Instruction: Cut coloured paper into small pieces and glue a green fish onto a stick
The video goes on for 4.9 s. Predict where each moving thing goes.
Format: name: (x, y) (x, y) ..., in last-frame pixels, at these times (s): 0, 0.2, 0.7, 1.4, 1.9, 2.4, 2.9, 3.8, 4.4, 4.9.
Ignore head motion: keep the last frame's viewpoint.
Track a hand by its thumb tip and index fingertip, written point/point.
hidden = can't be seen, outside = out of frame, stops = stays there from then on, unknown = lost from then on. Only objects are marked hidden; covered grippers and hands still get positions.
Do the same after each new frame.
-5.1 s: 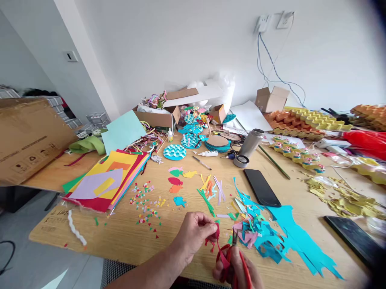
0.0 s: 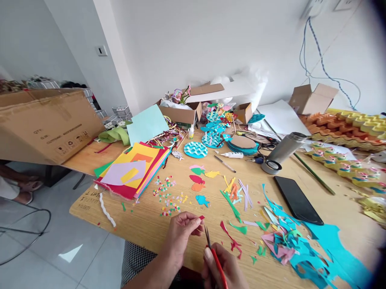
red-handled scissors: (214, 256) (200, 248) (192, 242) (191, 242) (191, 242) (188, 241) (189, 241) (193, 245) stops
small red paper piece: (201, 218) (191, 216) (184, 217) (183, 217) (182, 217) (179, 217) (176, 218) (178, 223) stops
left hand: (201, 219)/(201, 221) (190, 217)/(191, 221) (184, 218)/(184, 222) (183, 218)/(183, 224) (182, 219)/(183, 224) (179, 219)/(180, 224) (177, 219)/(179, 222) (180, 223)/(180, 226) stops
right hand: (200, 246)/(203, 262) (189, 237)/(192, 252) (181, 233)/(187, 248) (181, 231)/(186, 248) (180, 232)/(184, 247) (177, 232)/(183, 247) (177, 232)/(181, 250) (178, 241)/(187, 253) stops

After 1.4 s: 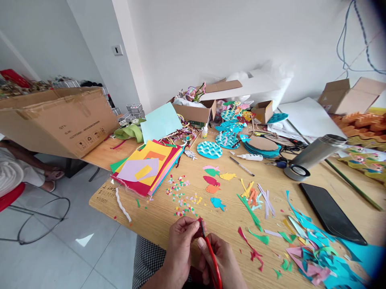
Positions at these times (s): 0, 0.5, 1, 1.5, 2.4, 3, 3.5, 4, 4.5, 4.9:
small red paper piece: (200, 220) (199, 220) (196, 219) (193, 220) (194, 226) (195, 225) (195, 225) (193, 225) (191, 216) (195, 217)
left hand: (201, 221)/(200, 227) (200, 222)/(199, 227) (197, 221)/(197, 227) (193, 221)/(195, 225) (197, 226)/(196, 229) (198, 227)/(196, 229) (198, 227)/(196, 229) (194, 225)/(194, 228) (192, 218)/(191, 219) (195, 219)/(195, 222)
right hand: (199, 235)/(202, 252) (197, 235)/(201, 251) (194, 235)/(199, 251) (194, 235)/(197, 254) (196, 245)/(203, 258) (195, 247)/(206, 258) (194, 247)/(206, 257) (194, 246)/(208, 255) (196, 237)/(202, 254) (194, 234)/(198, 250)

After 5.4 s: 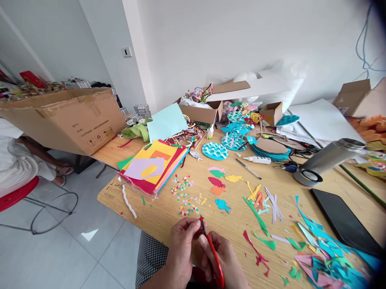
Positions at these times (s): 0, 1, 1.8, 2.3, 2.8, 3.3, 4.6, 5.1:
small red paper piece: (201, 220) (201, 220) (199, 220) (198, 225) stops
right hand: (199, 234)/(204, 249) (200, 233)/(205, 249) (201, 234)/(206, 252) (199, 242)/(206, 257) stops

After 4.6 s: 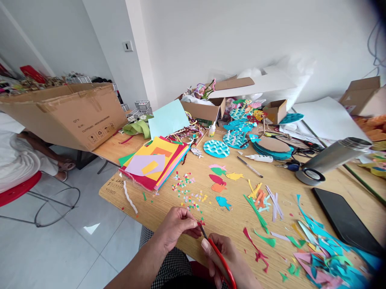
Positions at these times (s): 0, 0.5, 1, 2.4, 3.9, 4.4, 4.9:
red-handled scissors: (214, 246) (214, 246) (212, 246) (249, 251) (329, 288) (295, 273) (296, 274)
small red paper piece: (199, 223) (199, 224) (197, 222) (217, 242) (300, 261) (285, 236) (290, 240)
left hand: (200, 224)/(197, 225) (200, 224)/(197, 225) (199, 223)/(195, 225) (230, 256)/(226, 247) (299, 271)/(293, 268) (289, 237)/(280, 236) (294, 240)/(287, 241)
right hand: (199, 240)/(207, 254) (200, 239)/(207, 254) (197, 239)/(205, 252) (229, 243)/(237, 243) (297, 272)/(308, 276) (286, 265)/(286, 277) (284, 257)/(280, 274)

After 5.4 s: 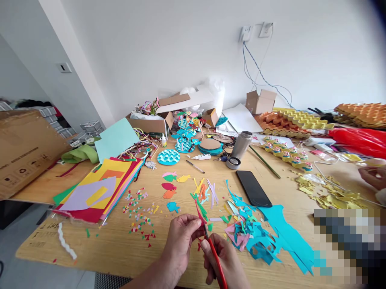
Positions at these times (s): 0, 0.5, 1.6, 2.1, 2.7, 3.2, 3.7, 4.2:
red-handled scissors: (211, 246) (212, 247) (237, 256) (189, 250) (160, 254) (158, 253) stops
small red paper piece: (202, 222) (204, 221) (212, 227) (173, 228) (143, 240) stops
left hand: (203, 220)/(203, 223) (206, 220)/(205, 224) (215, 229)/(212, 229) (174, 228)/(174, 231) (143, 240)/(142, 241) (141, 242)/(142, 242) (141, 238)/(142, 239) (143, 237)/(142, 239)
right hand: (200, 238)/(207, 253) (201, 238)/(208, 255) (228, 238)/(221, 248) (177, 245)/(183, 260) (143, 255)/(155, 267) (141, 254)/(155, 265) (141, 254)/(154, 264) (141, 250)/(152, 264)

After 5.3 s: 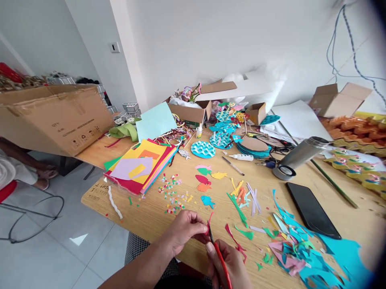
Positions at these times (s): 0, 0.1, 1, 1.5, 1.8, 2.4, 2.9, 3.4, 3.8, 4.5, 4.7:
red-handled scissors: (218, 252) (221, 253) (227, 258) (229, 257) (222, 252) (210, 255) (207, 254) (206, 252) (206, 252) (205, 249) (204, 249)
small red paper piece: (208, 230) (212, 230) (219, 232) (216, 231) (204, 226) (193, 231) (190, 230) (189, 229) (189, 227) stops
left hand: (212, 229)/(208, 231) (216, 231)/(211, 232) (221, 234)/(217, 234) (219, 232)/(214, 233) (205, 227)/(202, 227) (195, 232)/(191, 230) (191, 230)/(188, 229) (190, 231)/(188, 230) (190, 228)/(189, 231) (188, 227)/(187, 226) (188, 226)/(186, 226)
right hand: (202, 242)/(210, 259) (205, 243)/(212, 260) (213, 245)/(217, 263) (215, 244)/(218, 263) (212, 241)/(213, 261) (193, 249)/(203, 261) (191, 248)/(201, 261) (189, 250)/(201, 260) (188, 248)/(201, 258) (187, 244)/(196, 256) (187, 243)/(196, 255)

